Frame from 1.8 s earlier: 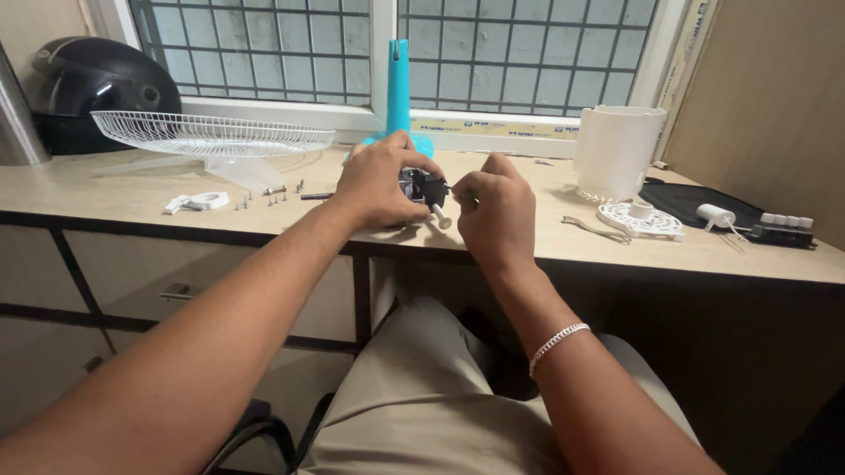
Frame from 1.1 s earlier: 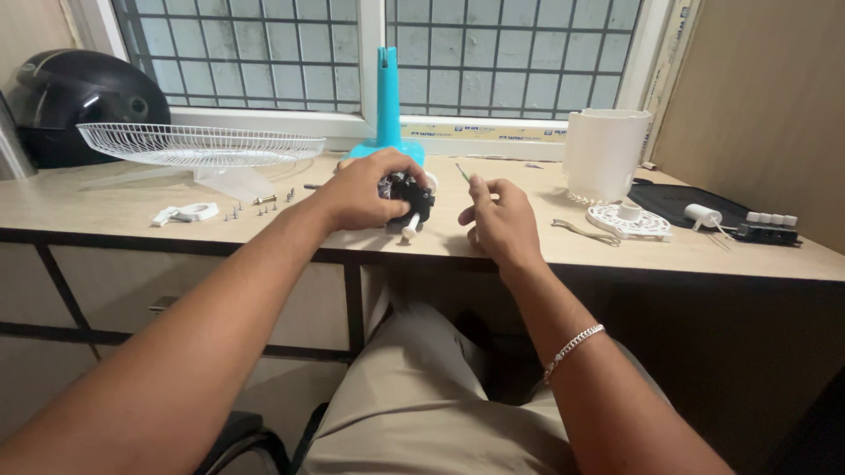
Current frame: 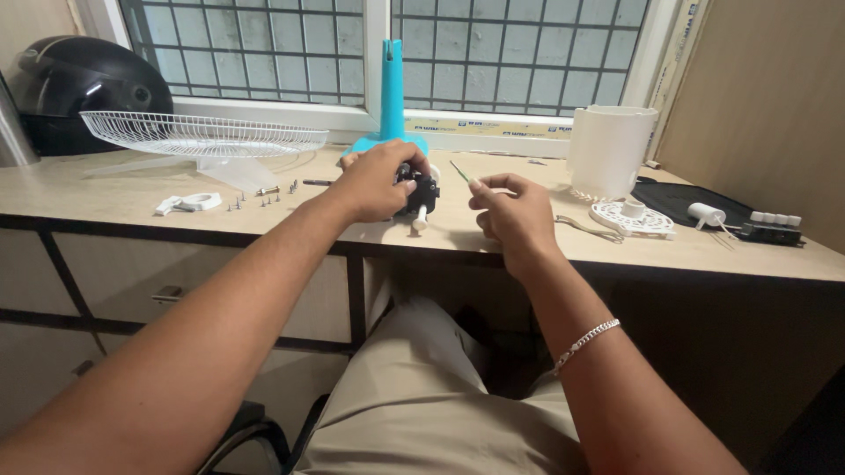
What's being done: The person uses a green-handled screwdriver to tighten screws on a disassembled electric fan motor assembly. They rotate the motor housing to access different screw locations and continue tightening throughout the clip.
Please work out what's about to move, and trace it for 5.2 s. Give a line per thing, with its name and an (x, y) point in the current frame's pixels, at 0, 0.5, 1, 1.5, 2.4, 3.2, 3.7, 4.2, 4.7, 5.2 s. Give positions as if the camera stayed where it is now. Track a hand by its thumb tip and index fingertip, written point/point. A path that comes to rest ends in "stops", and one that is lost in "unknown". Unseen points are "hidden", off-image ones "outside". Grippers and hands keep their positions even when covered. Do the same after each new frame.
left hand: (412, 188)/(421, 176) (404, 185)/(423, 175) (407, 190)/(410, 158) (393, 184)/(403, 164) (398, 188)/(405, 162) (434, 225)/(413, 174) (423, 221)/(432, 174) stops
right hand: (474, 185)/(475, 186) (473, 167)/(475, 182) (474, 174)/(474, 181) (474, 178)/(468, 185) (482, 176)/(477, 183) (487, 185)/(479, 194) (478, 183)/(467, 202) (474, 184)/(463, 201) (471, 186)/(462, 199) (455, 196)/(457, 187)

